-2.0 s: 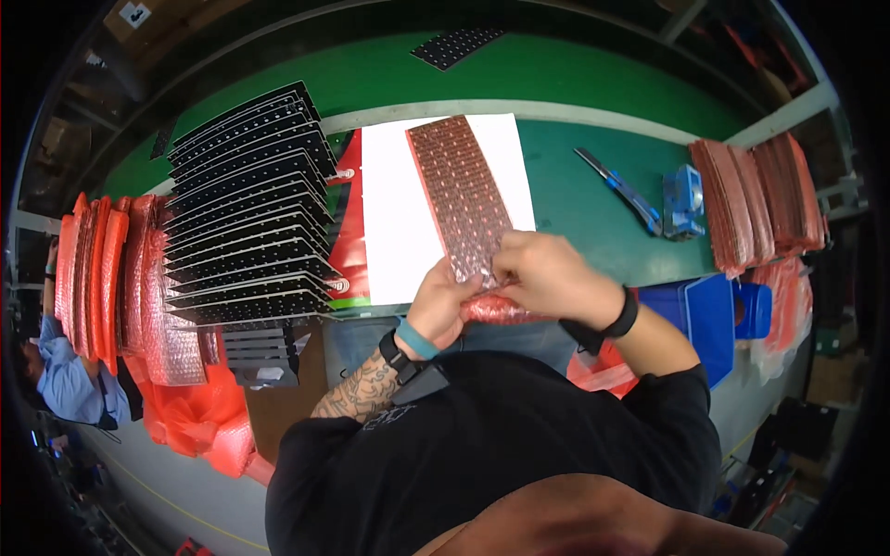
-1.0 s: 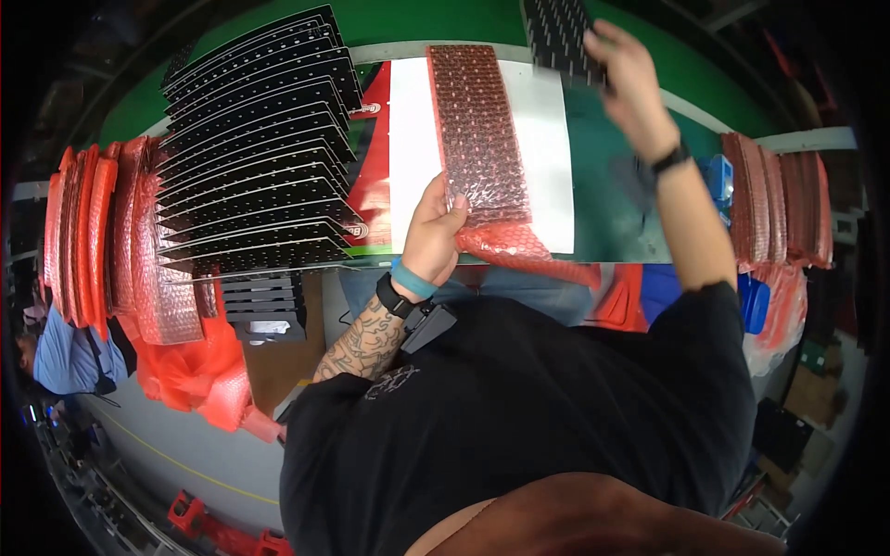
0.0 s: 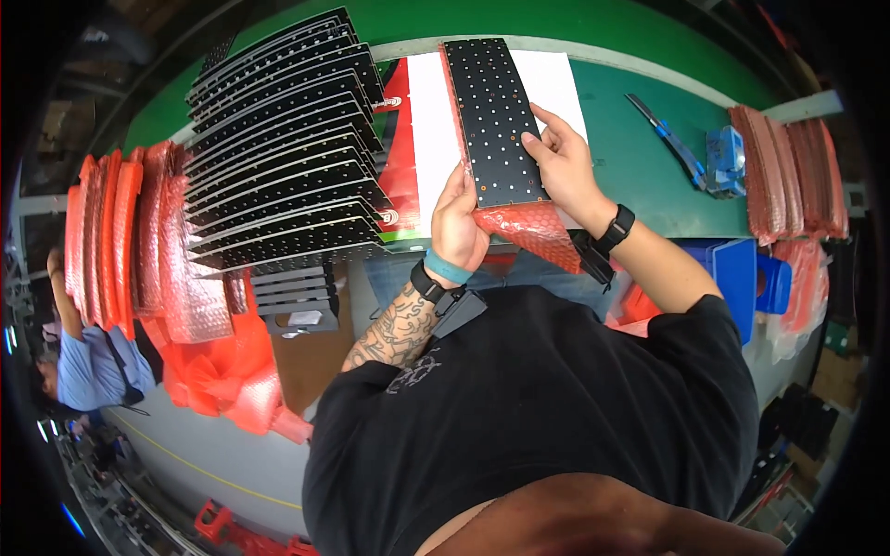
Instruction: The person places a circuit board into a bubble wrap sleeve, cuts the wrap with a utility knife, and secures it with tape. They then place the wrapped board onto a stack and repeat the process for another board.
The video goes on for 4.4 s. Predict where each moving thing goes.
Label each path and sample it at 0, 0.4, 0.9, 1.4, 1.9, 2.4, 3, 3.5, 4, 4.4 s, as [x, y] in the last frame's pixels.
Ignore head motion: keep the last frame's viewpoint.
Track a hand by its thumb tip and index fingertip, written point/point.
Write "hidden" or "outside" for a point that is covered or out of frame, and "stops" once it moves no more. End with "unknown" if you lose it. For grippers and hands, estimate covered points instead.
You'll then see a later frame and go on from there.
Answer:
bubble-wrapped bundle of boards: [456, 125] [454, 123] [464, 131] [476, 100] [664, 50] [560, 116] [544, 133] [537, 136] [528, 125] [498, 119]
black perforated circuit board: [494, 120] [497, 123] [505, 129] [520, 104] hidden hidden hidden hidden hidden hidden
long pink bubble wrap strip: [533, 234] [530, 231] [537, 232] [550, 240] [631, 186] [609, 230] [583, 257] [572, 244] [560, 245] [540, 239]
left hand: [472, 176]/[484, 149] [465, 175]/[482, 152] [476, 177]/[489, 153] [510, 199]/[498, 152] [580, 75]/[595, 62] [554, 130]/[579, 124] [522, 169]/[558, 167] [527, 177]/[554, 179] [526, 180]/[532, 167] [494, 181]/[491, 161]
right hand: [523, 137]/[530, 106] [523, 138]/[530, 108] [519, 137]/[529, 108] [497, 19]/outside [794, 122]/[811, 99] [622, 149]/[615, 132] [568, 210]/[556, 168] [580, 212]/[570, 171] [572, 188]/[560, 199] [500, 42]/[515, 60]

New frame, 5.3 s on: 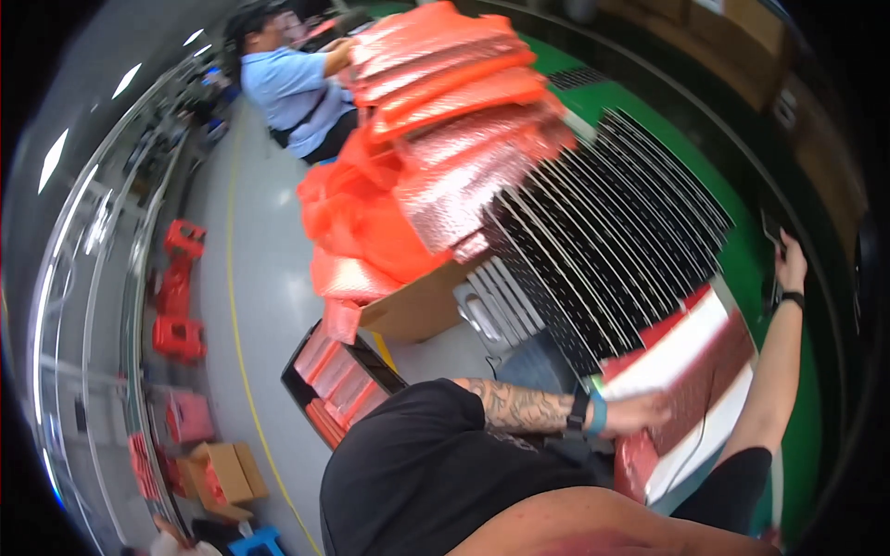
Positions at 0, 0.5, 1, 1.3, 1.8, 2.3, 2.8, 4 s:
bubble-wrapped bundle of boards: [702, 382] [694, 369] [682, 351] [679, 351] [680, 346] [698, 351] [793, 429] [685, 425]
black perforated circuit board: [772, 231] [770, 400] [706, 378] [700, 378] [698, 376] [707, 395] hidden hidden
long pink bubble wrap strip: [636, 463] [624, 441] [625, 446] [624, 447] [624, 455] [622, 461] [704, 476] [630, 494]
left hand: [670, 418]/[670, 409] [652, 379]/[662, 382] [655, 378]/[669, 387] [654, 376]/[668, 388] [653, 412]/[669, 390] [652, 420]/[673, 391] [742, 389]/[757, 380] [666, 415]/[678, 440]
right hand: [782, 232]/[782, 226] [760, 410]/[756, 402] [689, 394]/[708, 386] [683, 396]/[709, 388] [708, 373]/[725, 366] [748, 339]/[764, 321] unknown

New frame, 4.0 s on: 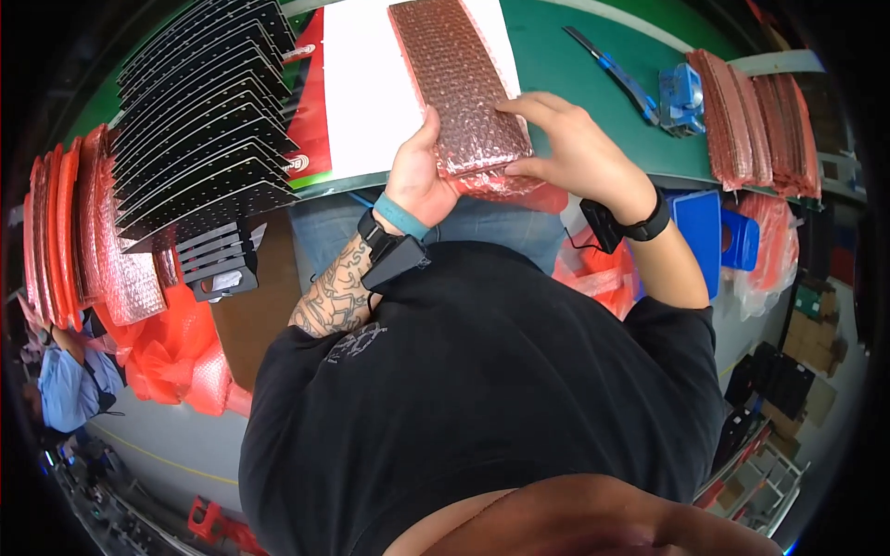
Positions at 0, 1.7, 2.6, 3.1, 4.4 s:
bubble-wrapped bundle of boards: [460, 86] [454, 73] [417, 76] [404, 71] [378, 82]
black perforated circuit board: hidden hidden outside outside [414, 70]
long pink bubble wrap strip: [512, 189] [493, 202] [462, 192] [445, 184] [450, 194]
left hand: [430, 105]/[480, 104] [475, 139]/[465, 104] [431, 147]/[412, 119] [409, 126]/[401, 108] [416, 125]/[411, 101]
right hand: [514, 166]/[503, 107] [496, 155]/[485, 170] outside outside [446, 97]/[460, 60]

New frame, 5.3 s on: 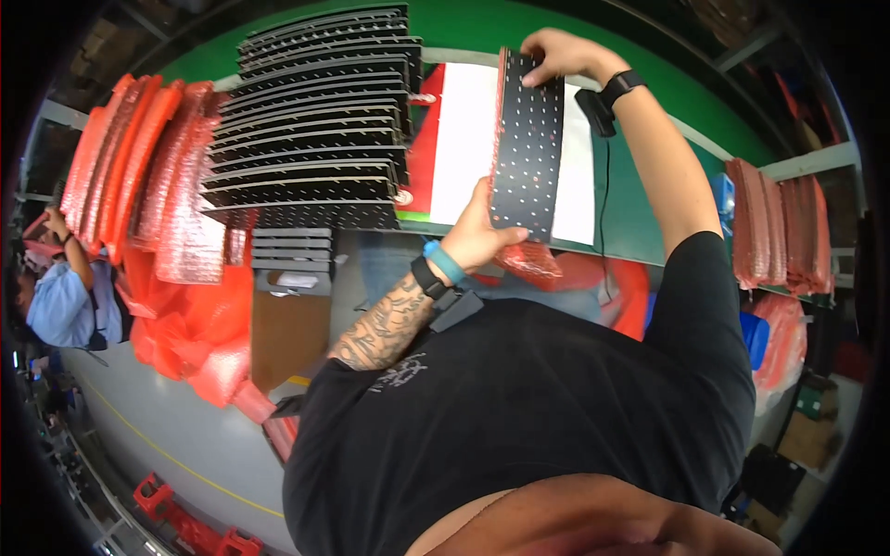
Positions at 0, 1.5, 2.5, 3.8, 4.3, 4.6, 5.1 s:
bubble-wrapped bundle of boards: [499, 142] [555, 146] [552, 149] [550, 138] [532, 123] [526, 141] [528, 145]
long pink bubble wrap strip: [531, 263] [572, 259] [564, 252] [549, 247] [617, 267] [615, 259] hidden
left hand: [525, 231]/[510, 175] [541, 153]/[564, 160] [557, 213]/[553, 184] [532, 203]/[532, 167] [500, 179]/[527, 174] [502, 186]/[533, 180] [494, 184]/[528, 178]
right hand: [528, 81]/[525, 61] [563, 217]/[579, 162] [578, 206]/[568, 199] [564, 190]/[566, 178] [542, 208]/[563, 153] [531, 217]/[552, 159] [533, 210]/[544, 156]

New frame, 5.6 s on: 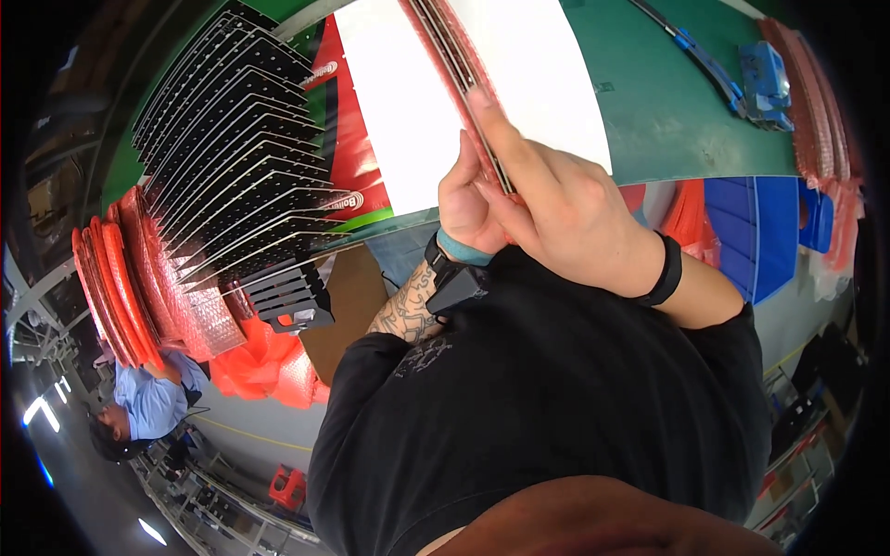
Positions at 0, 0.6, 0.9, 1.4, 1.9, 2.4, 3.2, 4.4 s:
bubble-wrapped bundle of boards: [459, 76] [492, 63] [492, 53] [486, 44] [422, 2] [457, 88] [451, 82] [509, 1]
black perforated circuit board: [260, 260] [260, 260] [260, 260] [257, 282] [200, 292] [511, 68] [495, 64] hidden
long pink bubble wrap strip: hidden [568, 208] [576, 192] [616, 220] [587, 215] [554, 210] [559, 205] [630, 169]
left hand: [453, 144]/[499, 122] [539, 161]/[520, 121] [538, 135]/[526, 115] [510, 125]/[499, 105] [475, 147]/[490, 130] [481, 147]/[504, 131] [526, 157]/[512, 133] [545, 42]/[572, 17]
right hand: [509, 183]/[479, 112] [563, 148]/[549, 123] [576, 140]/[562, 120] [290, 270]/[279, 267] [281, 276]/[236, 248] [557, 91]/[559, 51] [536, 85]/[548, 53] [716, 131]/[666, 89]

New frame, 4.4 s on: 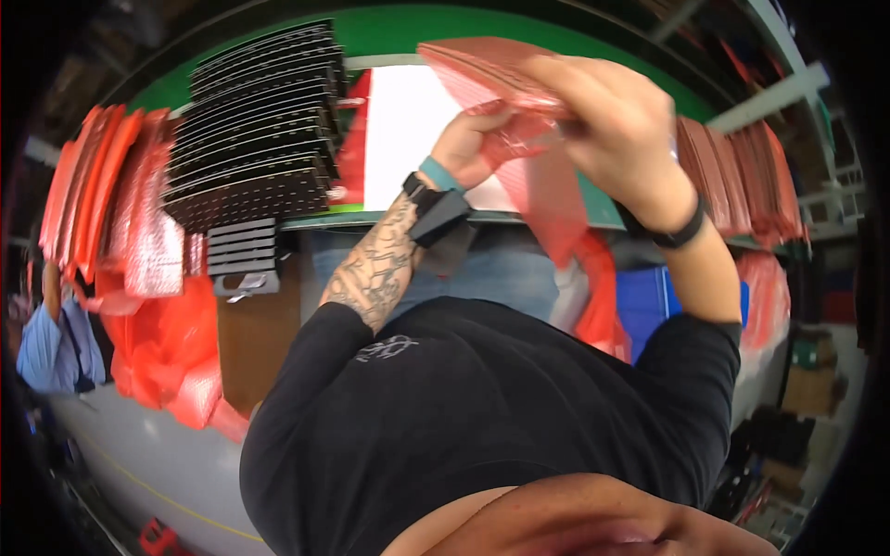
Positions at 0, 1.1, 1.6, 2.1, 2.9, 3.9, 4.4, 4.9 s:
bubble-wrapped bundle of boards: [494, 76] [470, 147] [475, 120] [472, 110] [470, 123] stops
blue utility knife: [603, 144] [603, 144] [603, 144] [604, 143] [538, 184] [595, 154] [604, 150] hidden
long pink bubble wrap strip: [545, 195] [499, 243] [493, 218] [492, 224] [482, 251] [494, 263] [465, 265] [474, 249]
left hand: [504, 108]/[523, 99] [454, 186]/[492, 194] [463, 164]/[477, 168] [459, 181]/[439, 153] [460, 209]/[440, 179] [461, 246]/[453, 211] [383, 270]/[393, 267] [429, 269]/[445, 253]
right hand: [566, 98]/[536, 66] [498, 203]/[516, 165] [504, 185]/[509, 172] [590, 129]/[597, 122] [501, 191]/[488, 183] [591, 156]/[587, 143] [548, 219]/[545, 211] [513, 260]/[516, 246]

